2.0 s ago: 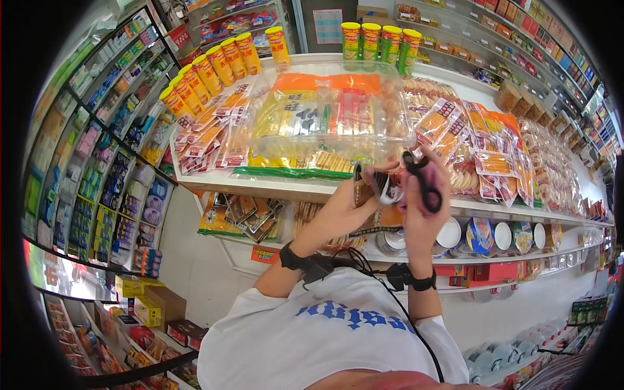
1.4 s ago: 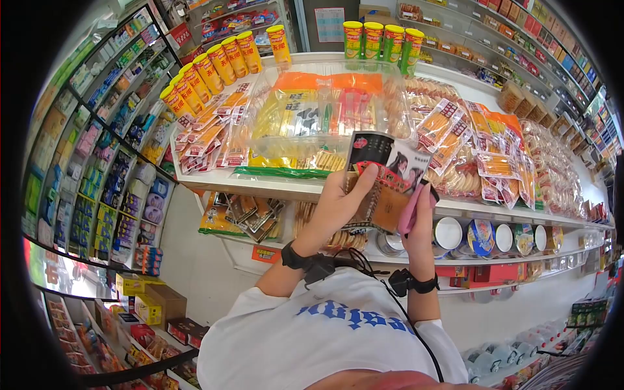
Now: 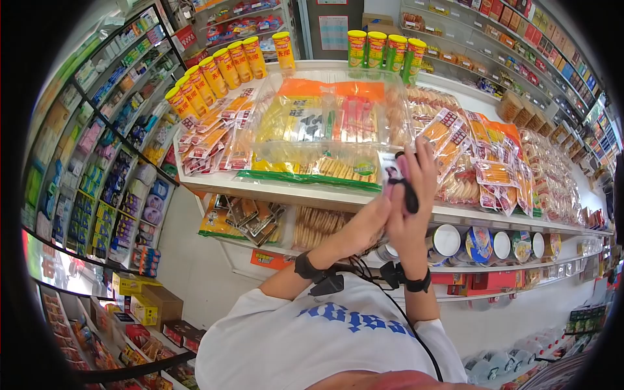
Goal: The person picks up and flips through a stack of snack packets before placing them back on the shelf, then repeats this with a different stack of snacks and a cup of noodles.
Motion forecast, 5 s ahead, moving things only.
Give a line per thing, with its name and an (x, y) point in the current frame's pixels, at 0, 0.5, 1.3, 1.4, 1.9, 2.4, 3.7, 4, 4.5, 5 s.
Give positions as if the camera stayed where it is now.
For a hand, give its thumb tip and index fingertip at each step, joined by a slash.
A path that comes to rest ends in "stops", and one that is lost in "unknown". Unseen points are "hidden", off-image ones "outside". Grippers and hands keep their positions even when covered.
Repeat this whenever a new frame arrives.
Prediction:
pink and black cloth: (402, 185) (395, 215) (392, 206) (366, 199) (351, 235) (425, 227) (455, 198) (460, 194) (457, 99) (425, 104)
stack of black and orange snack packets: (390, 185) (405, 177) (371, 211) (352, 195) (310, 177) (310, 159) (274, 193) (271, 191) (273, 191) (245, 198)
left hand: (382, 199)/(403, 188) (382, 183)/(396, 150) (365, 202)/(377, 186) (342, 185)/(362, 174) (274, 166)/(298, 157) (309, 184)/(308, 173) (277, 209)/(277, 200) (279, 210)/(279, 201) (272, 218)/(274, 208) (247, 209)/(245, 199)
right hand: (393, 186)/(404, 153) (375, 213)/(376, 203) (375, 197)/(397, 158) (346, 203)/(364, 159) (336, 219)/(339, 218) (425, 203)/(422, 206) (447, 206)/(459, 189) (463, 197)/(471, 186) (462, 99)/(472, 97) (403, 154)/(403, 143)

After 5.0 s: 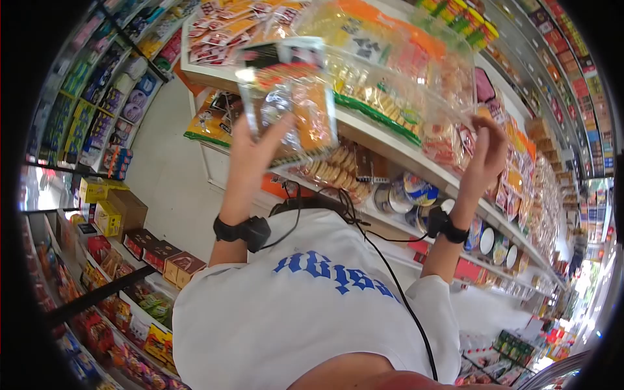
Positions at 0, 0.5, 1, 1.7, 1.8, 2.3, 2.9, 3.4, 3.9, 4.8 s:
stack of black and orange snack packets: (288, 102) (225, 92) (190, 141) (163, 313) (159, 316) (142, 276) (148, 256) (161, 237) (169, 228) (161, 211)
black and orange snack packet: hidden hidden hidden hidden hidden (219, 131) (231, 134) (160, 228) hidden hidden
black and orange snack packet: hidden hidden hidden hidden hidden hidden hidden (209, 133) (249, 116) (140, 183)
left hand: (289, 118)/(284, 104) (225, 110)/(220, 99) (192, 152)/(185, 144) (163, 319)/(156, 314) (159, 322)/(154, 318) (139, 279)/(137, 267) (141, 259)/(142, 246) (148, 230)/(154, 218) (160, 229)/(156, 224) (150, 212)/(156, 203)
right hand: (482, 130)/(484, 120) (402, 197)/(399, 195) (376, 193)/(372, 191) (267, 182)/(265, 181) (250, 179)/(248, 179) (234, 143)/(227, 113) (239, 127)/(238, 121) (197, 239)/(182, 242) (239, 148)/(236, 113) (186, 186)/(170, 174)

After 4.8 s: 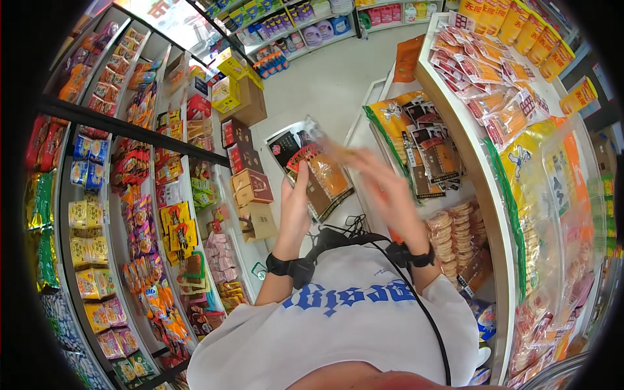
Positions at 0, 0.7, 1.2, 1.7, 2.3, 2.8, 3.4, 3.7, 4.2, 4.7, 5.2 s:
stack of black and orange snack packets: (310, 171) (302, 174) (307, 174) (305, 179) stops
black and orange snack packet: (436, 153) (438, 155) (434, 155) (427, 161) (380, 142) hidden hidden hidden hidden hidden hidden
black and orange snack packet: hidden hidden hidden hidden hidden hidden (433, 153) (432, 152) (376, 140) (315, 177) hidden
left hand: (301, 163)/(309, 156) (298, 170)/(294, 160) (303, 173)/(303, 163) (302, 177)/(301, 168) (303, 175)/(304, 167) (305, 178)/(300, 167) (302, 178)/(295, 165) (302, 180)/(296, 168) (307, 176)/(309, 167) (303, 176)/(303, 166) (303, 179)/(304, 168)
right hand: (361, 181)/(356, 156) (425, 176)/(441, 156) (428, 180)/(439, 168) (423, 182)/(440, 167) (385, 177)/(402, 148) (358, 187)/(359, 157) (421, 172)/(436, 160) (418, 168)/(437, 156) (381, 178)/(380, 153) (332, 218)/(325, 175) (430, 150)/(442, 138)

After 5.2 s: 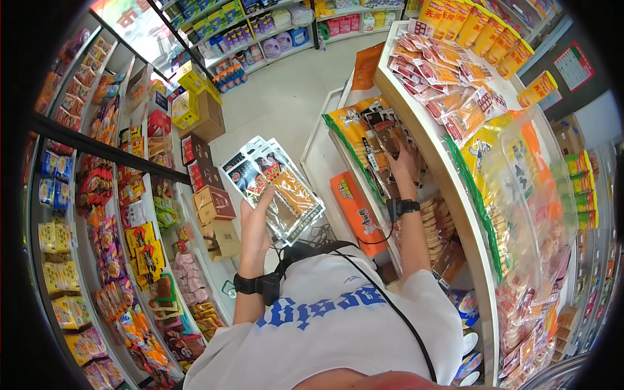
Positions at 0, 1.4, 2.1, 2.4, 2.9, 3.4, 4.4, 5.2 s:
stack of black and orange snack packets: (273, 190) (276, 190) (270, 188) (269, 192) (271, 195) (274, 187) (272, 181) (262, 184)
black and orange snack packet: hidden (398, 149) (302, 174) (292, 189) hidden hidden hidden hidden
left hand: (270, 187)/(270, 177) (267, 189)/(258, 176) (277, 186)/(271, 173) (268, 195)/(260, 179) (276, 188)/(269, 173) (274, 187)/(272, 171) (295, 195)/(286, 181) (269, 191)/(255, 174)
right hand: (390, 153)/(401, 140) (387, 160)/(412, 145) (305, 200)/(311, 167) (304, 194)/(313, 154) (289, 210)/(299, 162) (312, 183)/(305, 164) (311, 186)/(305, 173) (403, 161)/(418, 157)

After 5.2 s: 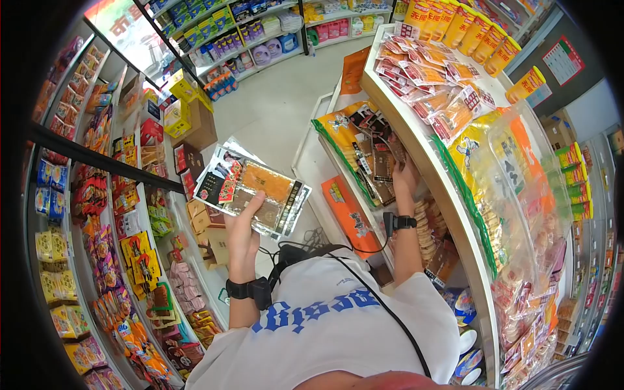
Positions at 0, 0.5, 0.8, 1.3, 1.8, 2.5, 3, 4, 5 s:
stack of black and orange snack packets: (253, 189) (265, 188) (252, 187) (257, 184) (257, 189) (261, 190) (265, 191) (262, 190) (265, 186)
black and orange snack packet: (392, 146) (274, 178) (268, 175) hidden hidden hidden hidden hidden hidden
black and orange snack packet: hidden (384, 157) (384, 157) (384, 157) (389, 152) (380, 151) (281, 181) hidden hidden
black and orange snack packet: hidden hidden hidden hidden hidden hidden hidden (390, 159) (384, 148)
left hand: (259, 196)/(246, 179) (277, 193)/(266, 175) (262, 197)/(253, 179) (263, 187)/(256, 174) (258, 189)/(253, 178) (263, 192)/(260, 180) (269, 200)/(261, 182) (259, 191)/(252, 180) (262, 187)/(255, 175)
right hand: (393, 163)/(407, 158) (298, 199)/(297, 170) (292, 191)/(289, 165) (309, 179)/(308, 154) (377, 160)/(396, 151) (371, 158)/(378, 144) (296, 202)/(289, 175) (388, 161)/(410, 155) (387, 160)/(389, 156)

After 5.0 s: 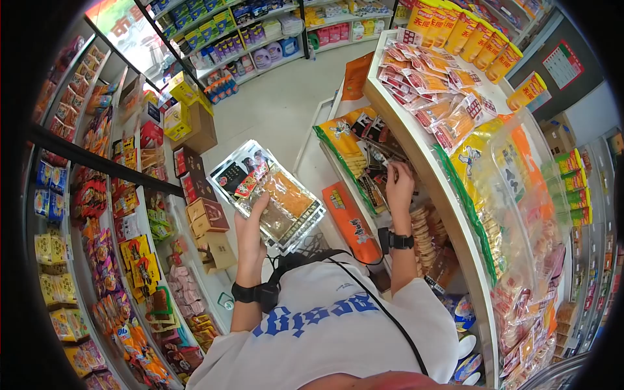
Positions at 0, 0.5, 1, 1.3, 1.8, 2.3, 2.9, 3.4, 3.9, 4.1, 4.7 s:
stack of black and orange snack packets: (267, 195) (267, 195) (274, 194) (277, 192) (262, 195) (255, 192) (260, 195) (264, 192) (282, 196) (283, 194) (282, 178)
black and orange snack packet: (386, 156) (281, 179) (279, 199) hidden hidden hidden hidden hidden hidden hidden hidden
left hand: (264, 197)/(258, 184) (265, 200)/(263, 187) (260, 203)/(265, 191) (281, 201)/(277, 188) (258, 196)/(255, 185) (265, 204)/(254, 188) (282, 218)/(268, 200) (291, 217)/(281, 198) (300, 226)/(290, 204) (300, 222)/(289, 198) (291, 211)/(287, 192)
right hand: (389, 168)/(391, 164) (319, 215)/(312, 203) (302, 218)/(305, 170) (301, 218)/(305, 169) (303, 224)/(309, 172) (288, 223)/(294, 177) (296, 207)/(299, 179) (304, 210)/(339, 168) (299, 200)/(309, 158) (300, 207)/(310, 170) (306, 197)/(312, 168)

